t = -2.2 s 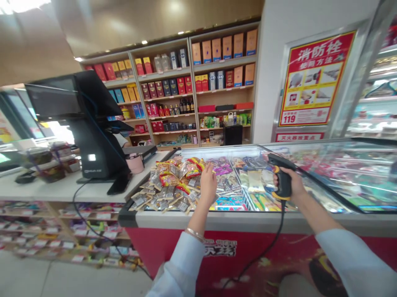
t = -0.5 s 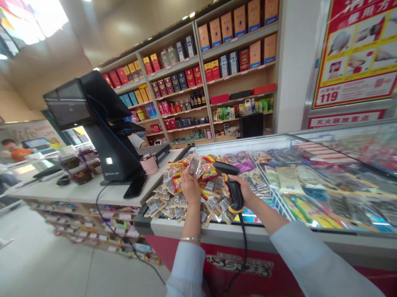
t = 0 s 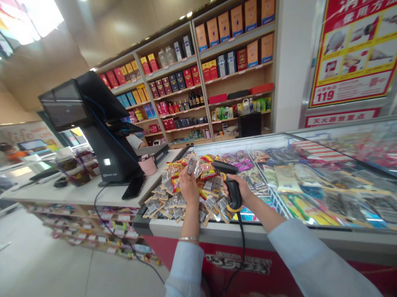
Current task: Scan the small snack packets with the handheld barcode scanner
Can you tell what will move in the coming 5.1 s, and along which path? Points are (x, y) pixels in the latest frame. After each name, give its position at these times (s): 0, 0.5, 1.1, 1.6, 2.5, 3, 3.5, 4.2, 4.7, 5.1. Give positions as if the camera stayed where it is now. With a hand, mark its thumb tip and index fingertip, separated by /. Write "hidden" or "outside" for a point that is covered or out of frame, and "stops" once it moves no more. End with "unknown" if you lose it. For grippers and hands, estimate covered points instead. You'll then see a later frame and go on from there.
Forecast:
black and yellow barcode scanner: (232, 182) (232, 183) (237, 178) (334, 166) outside outside outside (310, 168) (243, 173) (241, 178)
clear packet of dark snack: (192, 166) (192, 166) (193, 160) (279, 170) (332, 192) (329, 192) (329, 194) hidden hidden hidden
clear packet of dark snack: hidden hidden hidden hidden hidden hidden hidden (206, 167) (195, 170) (192, 172)
left hand: (191, 173)/(188, 167) (191, 174)/(188, 167) (193, 168)/(189, 161) (279, 179)/(271, 167) (334, 200)/(326, 185) (335, 201)/(326, 185) (335, 202)/(326, 185) (214, 169)/(214, 163) (200, 176)/(193, 167) (198, 181)/(195, 169)
right hand: (227, 175)/(224, 180) (227, 175)/(225, 180) (233, 169)/(231, 176) (330, 154)/(323, 160) outside outside outside (304, 159)/(301, 162) (239, 165)/(238, 169) (237, 170)/(236, 174)

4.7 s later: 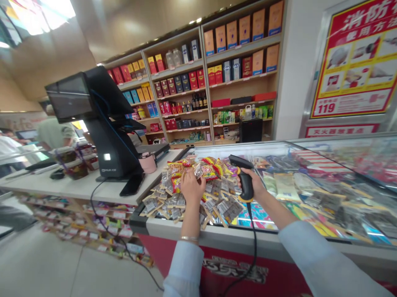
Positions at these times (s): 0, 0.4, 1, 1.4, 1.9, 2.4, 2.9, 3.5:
black and yellow barcode scanner: (245, 177) (243, 182) (243, 181) (243, 182) (240, 185) (240, 189) (240, 189) (272, 175)
clear packet of dark snack: (196, 172) (193, 173) (192, 169) (193, 169) (192, 165) (192, 164) (192, 165) (212, 157)
left hand: (201, 178)/(195, 169) (198, 183)/(196, 171) (194, 180)/(195, 166) (195, 176)/(194, 167) (201, 175)/(193, 163) (200, 176)/(194, 163) (200, 175)/(194, 163) (223, 171)/(217, 156)
right hand: (241, 169)/(240, 174) (239, 174)/(238, 178) (239, 173)/(238, 178) (239, 173)/(236, 178) (234, 177)/(232, 181) (232, 180)/(232, 186) (233, 180)/(233, 186) (267, 164)/(264, 171)

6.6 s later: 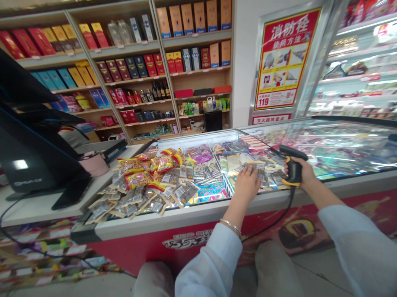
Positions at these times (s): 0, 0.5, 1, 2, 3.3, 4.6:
black and yellow barcode scanner: (294, 165) (294, 164) (254, 155) (192, 171) (191, 171) (221, 155)
yellow and red snack bag: (164, 163) (164, 163) (164, 163) (162, 163) (149, 165) (166, 150)
left hand: (261, 179)/(258, 169) (260, 178)/(258, 169) (194, 155)/(193, 146) (176, 167)/(170, 156) (140, 167)/(142, 162) (165, 150)/(165, 144)
right hand: (291, 159)/(287, 161) (291, 159)/(290, 160) (249, 147)/(247, 150) (187, 164)/(187, 168) (185, 164)/(184, 169) (215, 147)/(215, 153)

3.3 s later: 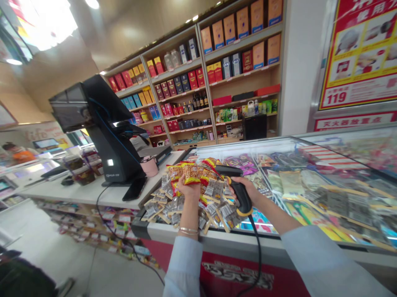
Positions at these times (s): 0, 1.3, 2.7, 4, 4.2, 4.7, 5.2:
black and yellow barcode scanner: (238, 188) (283, 174) outside (277, 170) (250, 174) (242, 184) (242, 183)
yellow and red snack bag: (193, 173) (211, 161) (337, 190) (326, 193) stops
left hand: (185, 175)/(187, 170) (211, 162)/(211, 155) (344, 198)/(338, 178) (204, 167)/(200, 155) (201, 169)/(197, 159) (208, 174)/(201, 171) (209, 179)/(204, 169)
right hand: (231, 178)/(229, 183) (274, 162)/(274, 170) outside (272, 161)/(268, 165) (245, 166)/(244, 171) (238, 175)/(237, 180) (237, 174)/(236, 179)

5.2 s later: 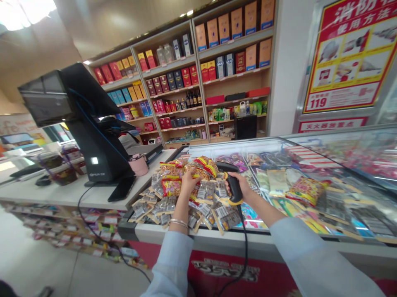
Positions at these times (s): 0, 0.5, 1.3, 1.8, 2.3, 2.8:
black and yellow barcode scanner: (233, 181) (233, 181) (233, 180) (234, 181) (233, 180) (250, 170)
yellow and red snack bag: (195, 172) (196, 170) (193, 164) (194, 165) (194, 165) (197, 156)
left hand: (201, 178)/(196, 168) (202, 176)/(201, 169) (192, 168)/(193, 160) (192, 168)/(192, 160) (191, 168)/(192, 160) (196, 161)/(195, 152)
right hand: (228, 173)/(226, 178) (228, 174)/(226, 178) (228, 172)/(228, 179) (228, 172)/(228, 179) (228, 173)/(228, 179) (245, 159)/(243, 167)

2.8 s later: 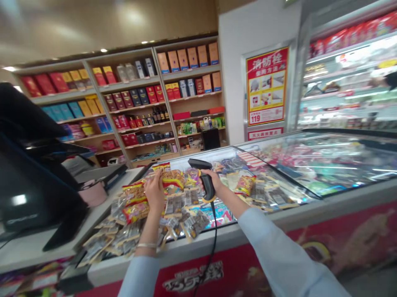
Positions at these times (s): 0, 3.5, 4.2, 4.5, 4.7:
black and yellow barcode scanner: (206, 178) (197, 192) stops
yellow and red snack bag: (162, 173) (238, 175) stops
left hand: (161, 178)/(161, 169) (166, 189)/(162, 187) (166, 186)/(155, 184) (166, 187)/(160, 184) (165, 188)/(159, 184)
right hand: (201, 170)/(201, 176) (194, 184)/(192, 189) stops

